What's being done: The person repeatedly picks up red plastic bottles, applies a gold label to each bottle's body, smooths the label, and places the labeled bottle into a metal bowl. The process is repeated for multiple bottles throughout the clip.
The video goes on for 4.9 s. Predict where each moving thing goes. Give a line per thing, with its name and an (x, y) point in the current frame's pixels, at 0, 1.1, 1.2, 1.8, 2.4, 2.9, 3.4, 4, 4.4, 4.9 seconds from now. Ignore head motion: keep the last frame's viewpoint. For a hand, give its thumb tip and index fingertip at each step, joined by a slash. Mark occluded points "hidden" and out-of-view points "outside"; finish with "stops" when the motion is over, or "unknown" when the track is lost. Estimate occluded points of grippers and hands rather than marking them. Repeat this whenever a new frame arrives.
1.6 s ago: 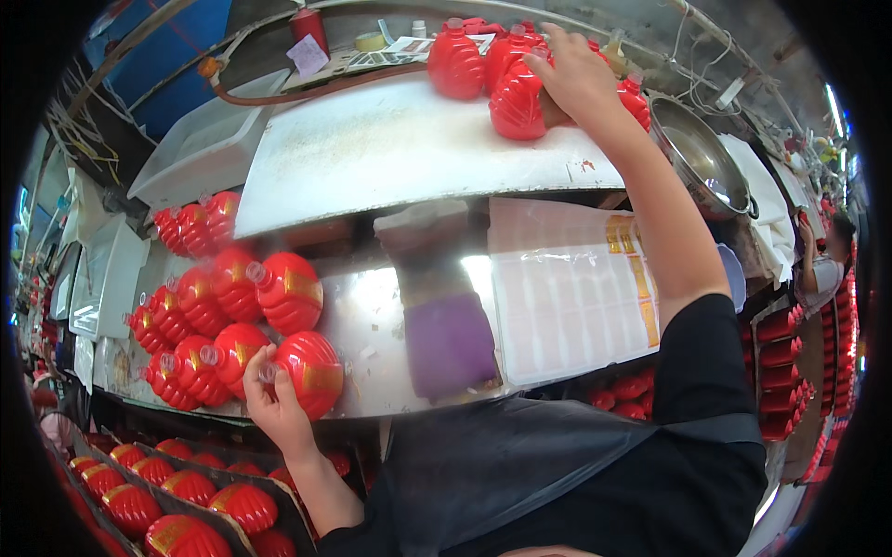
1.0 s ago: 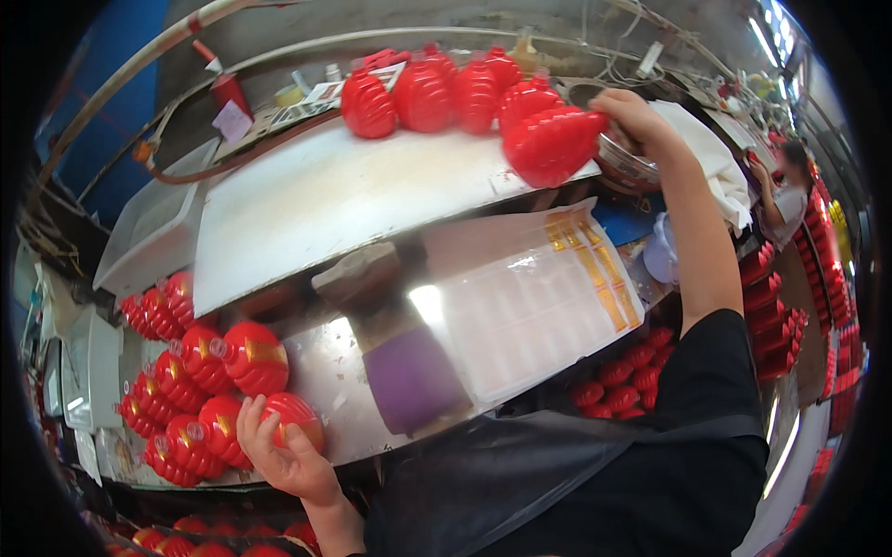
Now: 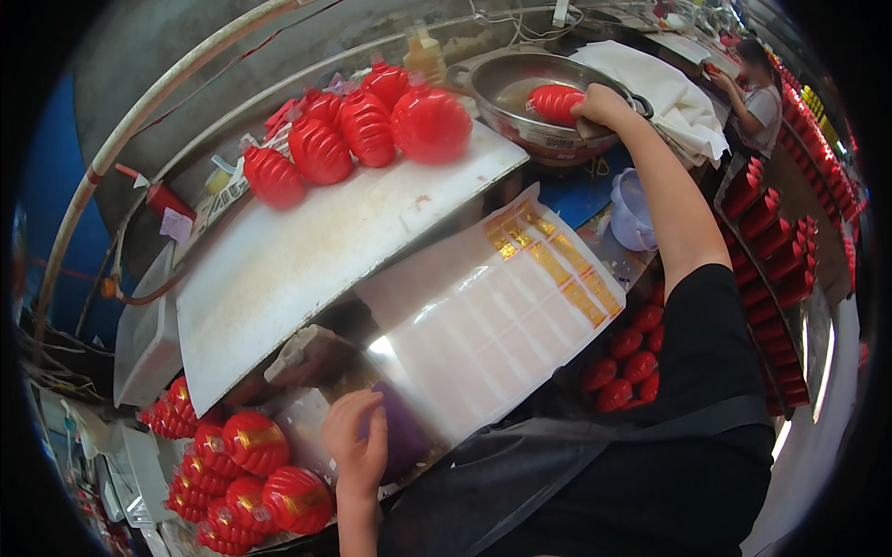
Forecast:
red plastic bottle: (557, 104) (372, 417) (361, 403) (347, 398) stops
brown flat scraper: (591, 128) (417, 397) (453, 360) hidden hidden (402, 410) (400, 412) (398, 415) (412, 413) (423, 429)
gold label with red characters: hidden hidden hidden (521, 308) (536, 353) (323, 369) (346, 400) (342, 402) (341, 401) (340, 394)
left hand: (380, 410)/(377, 399) (393, 431)/(344, 402) (356, 422)/(310, 385) (337, 418)/(293, 389) (347, 411)/(299, 383) (344, 410)/(298, 380) (328, 387)/(303, 370) (348, 407)/(311, 374) (341, 413)/(296, 377) (357, 415)/(305, 385)
right hand: (575, 110)/(587, 110) (341, 367)/(352, 353) (396, 327)/(403, 307) (554, 347)/(532, 324) (552, 377)/(540, 372) (375, 388)/(354, 385) (402, 431)/(380, 422) (351, 392)/(321, 364) (353, 393)/(329, 353) (361, 412)/(341, 347)

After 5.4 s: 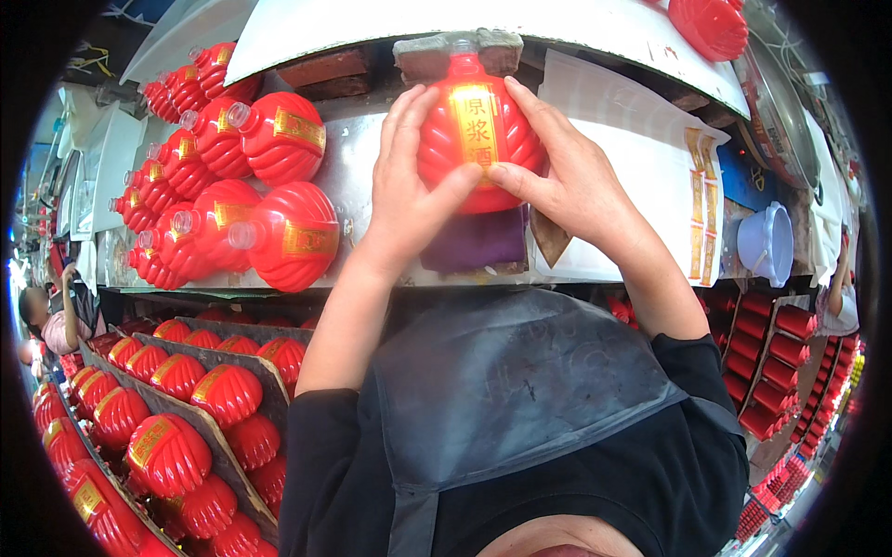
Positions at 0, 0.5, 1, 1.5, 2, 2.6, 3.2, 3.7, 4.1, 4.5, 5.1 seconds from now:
red plastic bottle: (475, 141) (472, 140) (476, 141) (477, 140) (475, 141) (472, 137) (477, 142) (474, 138) (473, 142) (479, 151) (489, 161)
brown flat scraper: (551, 237) (563, 224) (557, 177) (545, 122) (495, 195) (476, 217) (560, 203) (548, 216) (542, 164) (563, 171) (539, 88)
gold label with red characters: (475, 130) (475, 133) (476, 132) (478, 133) (476, 131) (475, 132) (476, 136) (475, 133) (475, 139) (484, 157) (492, 176)
left hand: (473, 167)/(432, 92) (441, 156)/(417, 96) (469, 171)/(427, 98) (480, 175)/(425, 96) (449, 158)/(419, 98) (440, 148)/(412, 98) (471, 167)/(419, 98) (479, 167)/(422, 94) (441, 80)/(441, 73) (476, 111)/(446, 65) (503, 145)/(463, 66)
right hand: (495, 169)/(516, 84) (516, 153)/(514, 82) unknown

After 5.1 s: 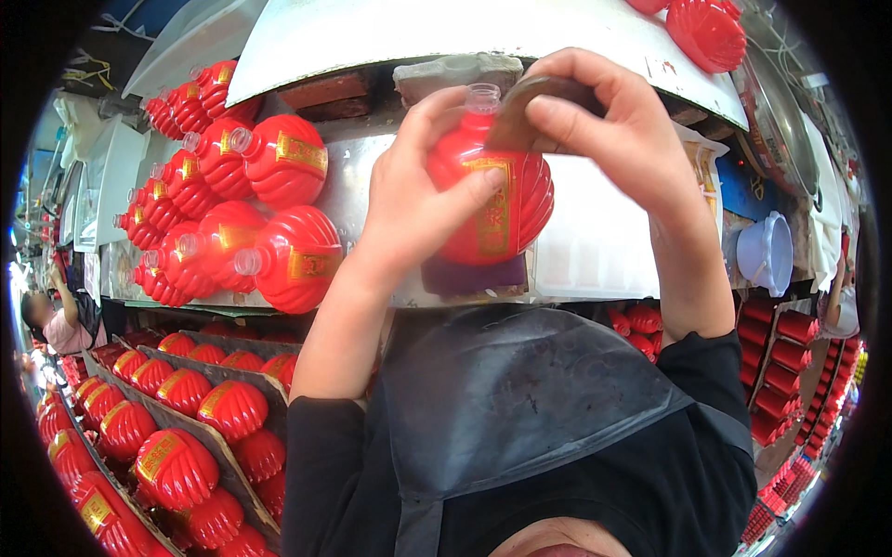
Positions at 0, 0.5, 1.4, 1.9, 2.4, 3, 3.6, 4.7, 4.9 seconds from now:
red plastic bottle: (488, 188) (487, 189) (482, 183) (482, 182) (477, 172) stops
brown flat scraper: (537, 117) (496, 107) (560, 216) (564, 211) (558, 213) (554, 207) (487, 126) (477, 147) (472, 78)
gold label with red characters: (491, 203) (487, 198) (490, 194) (489, 193) (481, 170) (482, 165) (483, 183) (482, 183) (484, 165)
left hand: (501, 174)/(462, 92) (446, 130)/(447, 88) (492, 165)/(456, 107) (476, 146)/(454, 102) (471, 136)/(445, 90) (488, 174)/(472, 104) (494, 184)/(463, 94) (404, 126)/(431, 99) (401, 128)/(432, 103)
right hand: (533, 103)/(514, 84) (509, 100)/(502, 73) (489, 144)/(496, 120) (495, 136)/(492, 124) (496, 152)/(497, 106) (508, 146)/(497, 94) (494, 126)/(479, 99) (495, 139)/(478, 102) (475, 74)/(462, 49)

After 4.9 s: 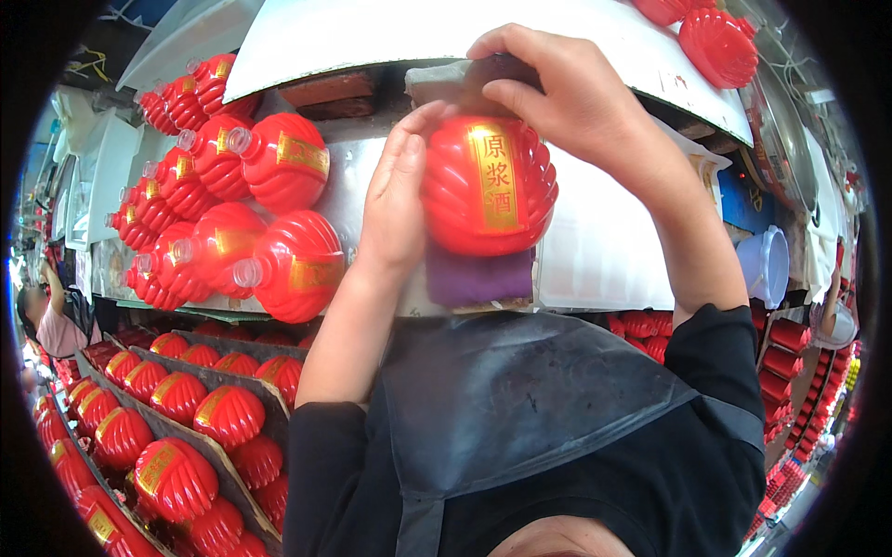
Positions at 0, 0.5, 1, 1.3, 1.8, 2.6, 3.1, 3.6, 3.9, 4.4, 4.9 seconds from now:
red plastic bottle: (488, 181) (484, 183) (491, 201) (492, 204) (485, 198) (474, 200) (338, 38) outside (249, 3) outside outside
red plastic bottle: (718, 49) (718, 49) (718, 49) (718, 49) (718, 49) (718, 49) (718, 49) (718, 49) (714, 55) (811, 131) (774, 126)
brown flat scraper: (488, 85) (488, 153) (529, 122) (514, 150) (533, 168) (561, 184) (641, 115) (739, 72) (745, 69) (827, 198) (768, 161)
gold label with red characters: (495, 175) (495, 187) (498, 212) (505, 223) (490, 213) (481, 213) (364, 33) outside outside outside outside
left hand: (411, 133)/(443, 107) (421, 120)/(452, 111) (466, 169)/(460, 117) (511, 214)/(474, 106) (493, 135)/(482, 94) (478, 145)/(474, 121) outside outside outside outside outside
right hand: (492, 81)/(480, 53) (514, 171)/(511, 165) (540, 125)/(525, 82) (526, 142)/(508, 98) (561, 187)/(564, 182) (565, 182)/(575, 145) (651, 97)/(639, 87) (740, 16)/(750, 17) (726, 20)/(736, 28) (839, 159)/(834, 170) (781, 143)/(784, 140)

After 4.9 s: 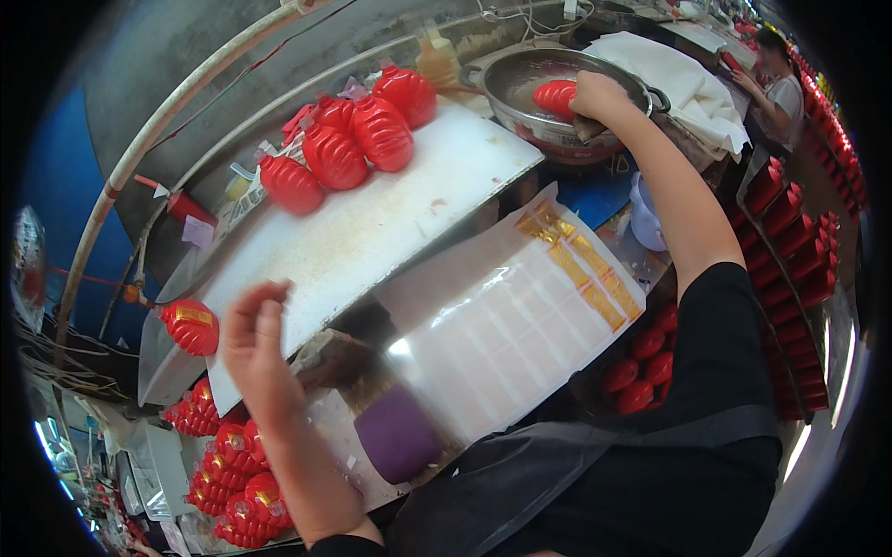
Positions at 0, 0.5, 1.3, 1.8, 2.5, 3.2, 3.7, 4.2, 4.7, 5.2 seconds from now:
red plastic bottle: (560, 97) (570, 85) (381, 410) (367, 398) (356, 396) (370, 388) stops
brown flat scraper: (588, 128) (605, 101) (440, 402) (597, 329) hidden hidden (429, 411) (416, 415) (406, 419) (442, 421)
gold label with red characters: hidden hidden hidden (571, 254) (561, 296) (567, 356) (348, 371) (361, 404) (356, 403) (357, 398)
left hand: (271, 303)/(268, 284) (398, 393)/(399, 385) (394, 430)/(342, 401) (333, 408)/(312, 381) (346, 415)/(304, 393) (356, 416)/(314, 388) (354, 414)/(306, 384) (348, 392)/(313, 370) (365, 407)/(328, 373) (368, 424)/(316, 388)
right hand: (578, 101)/(581, 91) (596, 73)/(597, 83) (355, 379)/(358, 362) (588, 284)/(583, 266) (578, 345)/(566, 327) (577, 379)/(569, 370) (383, 376)/(367, 376) (416, 434)/(396, 426) (360, 391)/(332, 365) (389, 407)/(362, 351)

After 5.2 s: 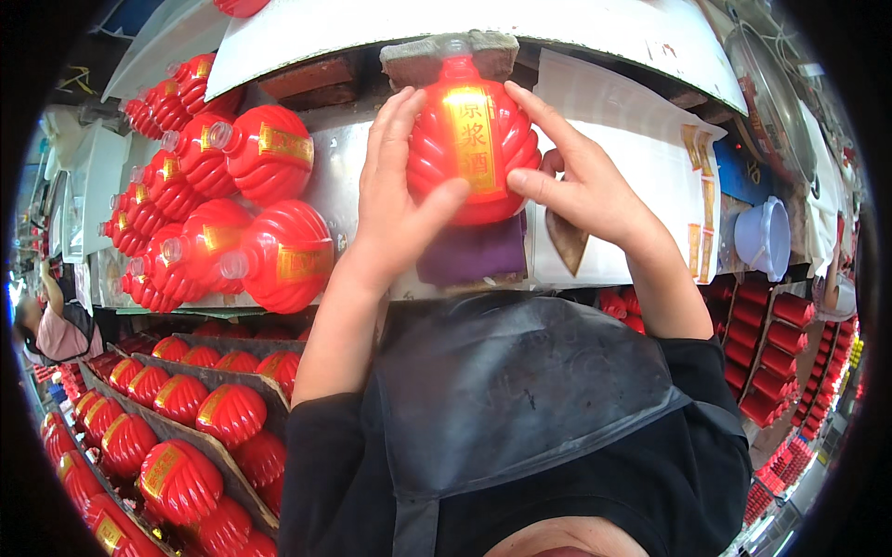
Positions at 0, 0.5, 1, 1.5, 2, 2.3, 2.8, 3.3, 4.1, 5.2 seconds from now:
brown flat scraper: (566, 238) (546, 249) (560, 234) (542, 246) (538, 125) (495, 108) (511, 191) (483, 96) (481, 126) (513, 98)
gold label with red characters: (472, 141) (468, 137) (468, 139) (467, 135) (469, 137) (471, 141) (468, 138) (473, 146) (469, 148) (479, 172)
left hand: (465, 184)/(421, 94) (471, 185)/(424, 100) (430, 164)/(413, 98) unknown
right hand: (512, 179)/(510, 92) (491, 182)/(516, 89) (514, 157)/(513, 91) (489, 178)/(515, 89) (541, 112)/(526, 83) (504, 120)/(496, 98) (528, 214)/(517, 210) (494, 89)/(484, 51) (506, 148)/(499, 134) (514, 105)/(515, 60)

